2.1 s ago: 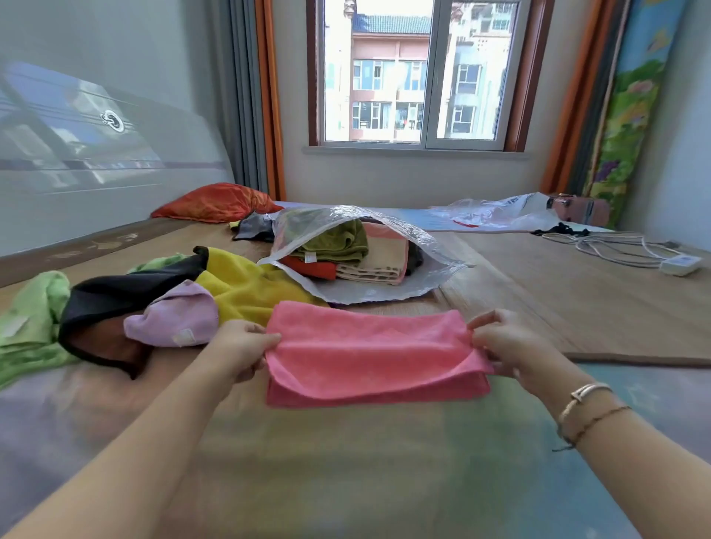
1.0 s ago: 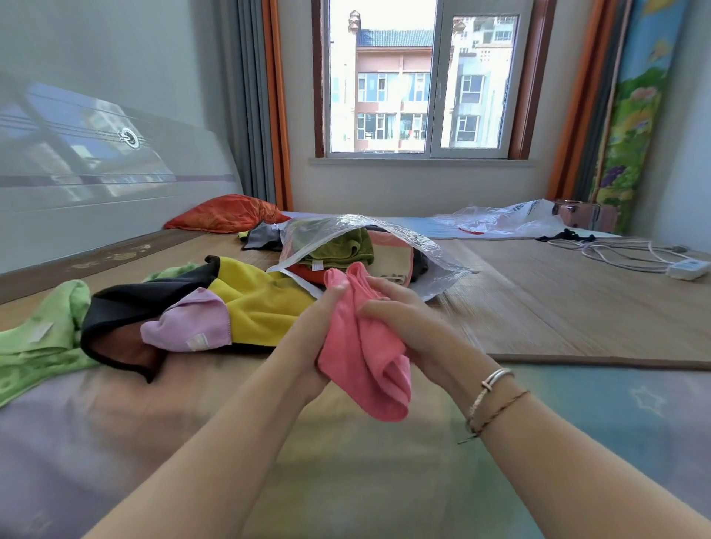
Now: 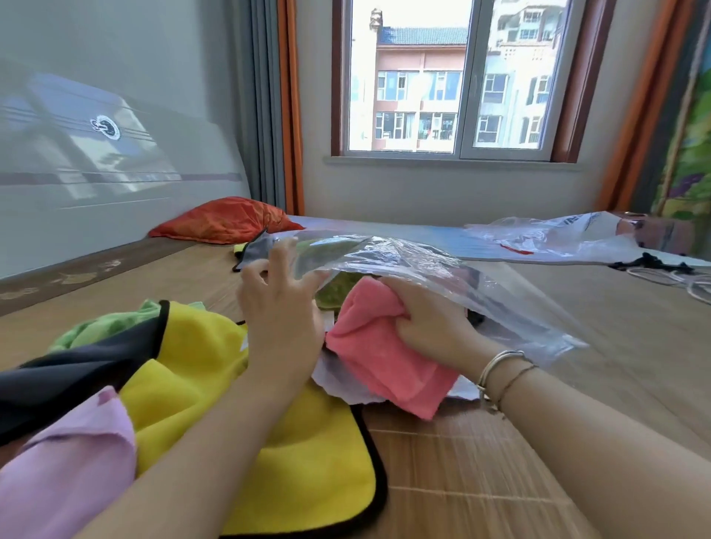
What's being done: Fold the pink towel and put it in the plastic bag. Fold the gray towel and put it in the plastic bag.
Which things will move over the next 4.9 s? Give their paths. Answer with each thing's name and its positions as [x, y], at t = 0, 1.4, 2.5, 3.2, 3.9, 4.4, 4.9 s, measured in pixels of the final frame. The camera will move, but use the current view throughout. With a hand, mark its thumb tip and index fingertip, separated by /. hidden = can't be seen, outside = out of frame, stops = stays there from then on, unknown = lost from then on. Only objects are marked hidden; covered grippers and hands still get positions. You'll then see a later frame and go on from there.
coral pink towel: [383, 350] [347, 262] [349, 304] stops
gray and yellow towel: [261, 428] [261, 428] [242, 447] [363, 510] [373, 514] outside outside
clear plastic bag: [417, 300] [359, 308] [420, 411] stops
left hand: [296, 311]/[329, 275] [274, 305]/[284, 318] outside/[148, 466] outside/[197, 499] outside/[211, 499] outside/[275, 525] [265, 495]/[263, 489]
right hand: [402, 317]/[369, 294] [301, 296]/[318, 280] outside outside/[582, 521] outside outside outside

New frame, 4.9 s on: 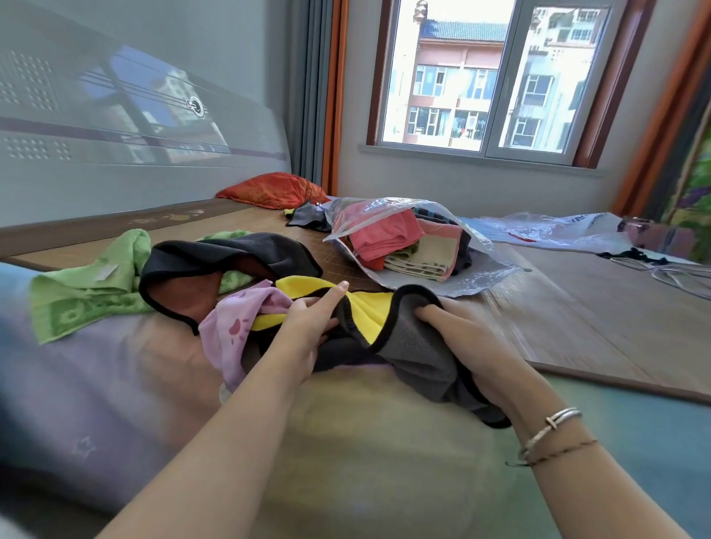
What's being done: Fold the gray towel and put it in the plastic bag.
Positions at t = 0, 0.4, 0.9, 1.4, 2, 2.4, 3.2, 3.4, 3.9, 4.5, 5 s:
gray and yellow towel: [409, 339] [413, 352] [414, 341] [422, 342] [549, 291] [529, 300] [499, 358] [497, 369] [486, 376] [458, 250] [412, 270]
left hand: [346, 280]/[336, 298] [358, 299]/[350, 304] [372, 283]/[377, 275] [392, 295]/[398, 288] [488, 292]/[480, 280] [479, 164]/[453, 162] [446, 321]/[441, 314] [456, 382]/[455, 374] [435, 364]/[413, 362] [421, 247]/[371, 226] [408, 262]/[397, 258]
right hand: [412, 310]/[400, 322] [395, 347]/[404, 362] [425, 279]/[421, 286] [448, 269]/[448, 273] [576, 152]/[578, 135] [626, 167]/[615, 167] [579, 317]/[574, 321] [558, 365]/[568, 366] [531, 361]/[588, 364] [508, 226]/[495, 207] [437, 253]/[428, 241]

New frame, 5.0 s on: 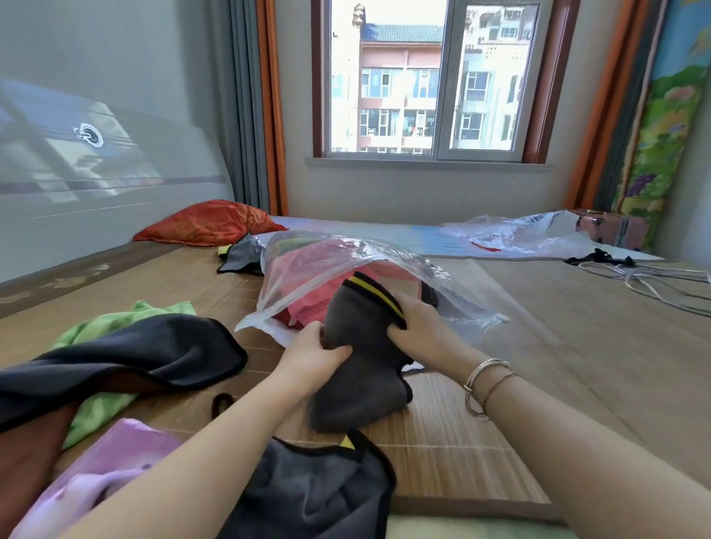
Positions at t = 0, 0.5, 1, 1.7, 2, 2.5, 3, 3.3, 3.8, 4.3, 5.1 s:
gray and yellow towel: [362, 353] [390, 310] [392, 306] [408, 288] [401, 275] [402, 294] stops
gray and yellow towel: [311, 491] [311, 491] [311, 491] [311, 491] [311, 491] [311, 491] [307, 490] [343, 436] [297, 473] [307, 438] [414, 433]
light pink paw-print towel: [94, 478] [94, 478] [94, 478] [94, 478] [94, 478] [94, 478] [94, 478] [98, 507] [91, 522] outside [162, 503]
clear plastic bag: [367, 289] [367, 289] [367, 289] [344, 320] [354, 312] [362, 319] stops
left hand: [356, 344]/[341, 339] [359, 301]/[350, 291] [361, 327]/[330, 302] [380, 348]/[372, 328] [380, 353]/[374, 333] [359, 352]/[361, 345] [245, 495]/[261, 476] [223, 524]/[213, 465] [169, 501]/[174, 487] [153, 507]/[148, 501] [288, 415]/[278, 408]
right hand: [392, 325]/[380, 307] [434, 308]/[438, 305] [398, 316]/[386, 272] [358, 309]/[377, 276] [344, 303]/[361, 266] [385, 328]/[386, 314] [350, 487]/[376, 466] [441, 448]/[427, 451] outside/[312, 445] [299, 491]/[312, 462] [443, 464]/[437, 456]

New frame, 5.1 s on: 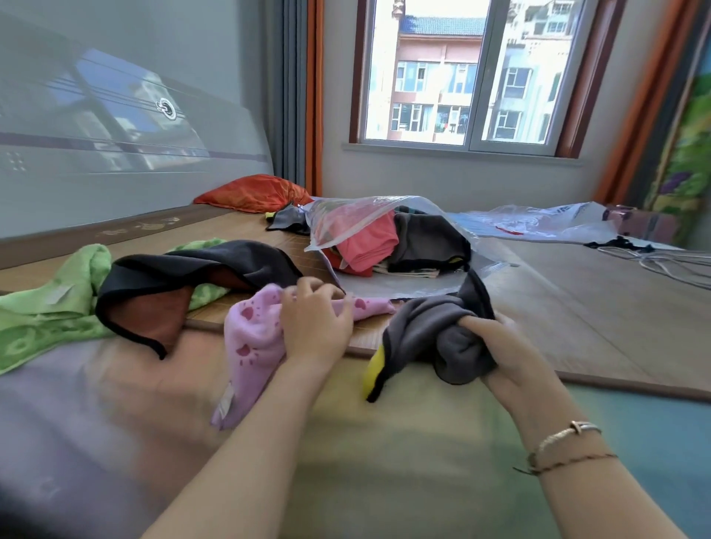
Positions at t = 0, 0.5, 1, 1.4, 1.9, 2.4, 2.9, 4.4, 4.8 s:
gray and yellow towel: [433, 339] [395, 336] [385, 367] [356, 388] [380, 377] [402, 344] [426, 391] [426, 248] [422, 239]
left hand: [347, 292]/[337, 294] [356, 291]/[351, 300] [307, 300]/[299, 273] [268, 323]/[291, 318] [285, 325]/[282, 318] [292, 323]/[296, 301] [323, 292]/[316, 304] [408, 287]/[407, 276] [407, 291]/[409, 280]
right hand: [456, 325]/[453, 314] [476, 331]/[456, 320] [485, 319]/[471, 288] [480, 317]/[464, 305] [493, 329]/[467, 307] [526, 280]/[530, 284] [498, 305]/[508, 316] [416, 242]/[425, 234] [398, 247]/[401, 228]

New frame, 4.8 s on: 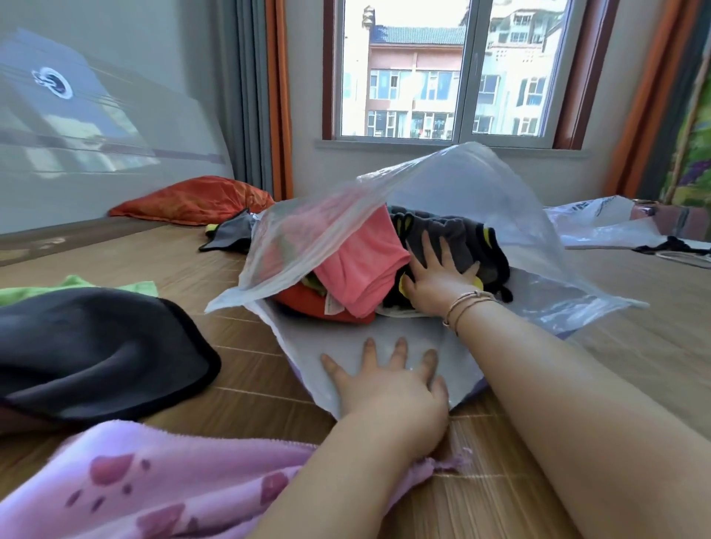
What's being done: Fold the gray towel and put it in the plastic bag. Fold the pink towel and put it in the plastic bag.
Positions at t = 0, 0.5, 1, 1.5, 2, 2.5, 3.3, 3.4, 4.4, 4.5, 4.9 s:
gray and yellow towel: [442, 258] [464, 269] stops
light pink paw-print towel: [167, 483] [167, 483] [235, 447] outside outside outside outside outside outside outside outside
clear plastic bag: [411, 278] [428, 296] stops
left hand: [434, 369]/[431, 339] [406, 354]/[411, 324] outside unknown
right hand: [403, 273]/[404, 241] [474, 335]/[447, 328] outside/[240, 524] unknown

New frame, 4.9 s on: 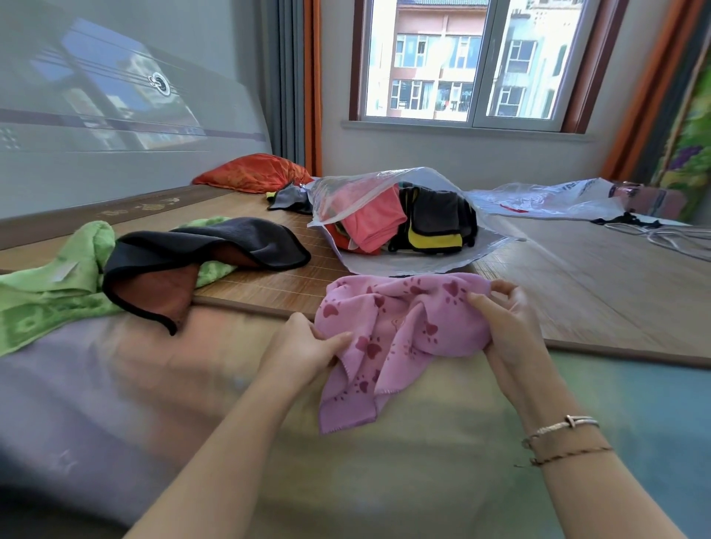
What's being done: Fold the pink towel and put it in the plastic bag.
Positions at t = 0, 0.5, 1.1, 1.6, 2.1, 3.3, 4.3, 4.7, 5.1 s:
light pink paw-print towel: [389, 333] [383, 344] [402, 314] [414, 364] [399, 345] [380, 285] [421, 202] [423, 194] [418, 192]
left hand: [351, 331]/[323, 341] [292, 301]/[301, 274] [292, 238]/[280, 240] [358, 277]/[354, 283] [409, 279]/[416, 288] [341, 261]/[350, 254] [410, 267]/[402, 259] [402, 261]/[403, 245] [377, 188]/[387, 159]
right hand: [465, 290]/[482, 281] [505, 315]/[491, 272] [568, 258]/[567, 266] [460, 275]/[465, 286] [438, 285]/[391, 301] [455, 295]/[450, 301] [425, 184]/[436, 175] [398, 198]/[411, 175] [413, 201]/[414, 181]

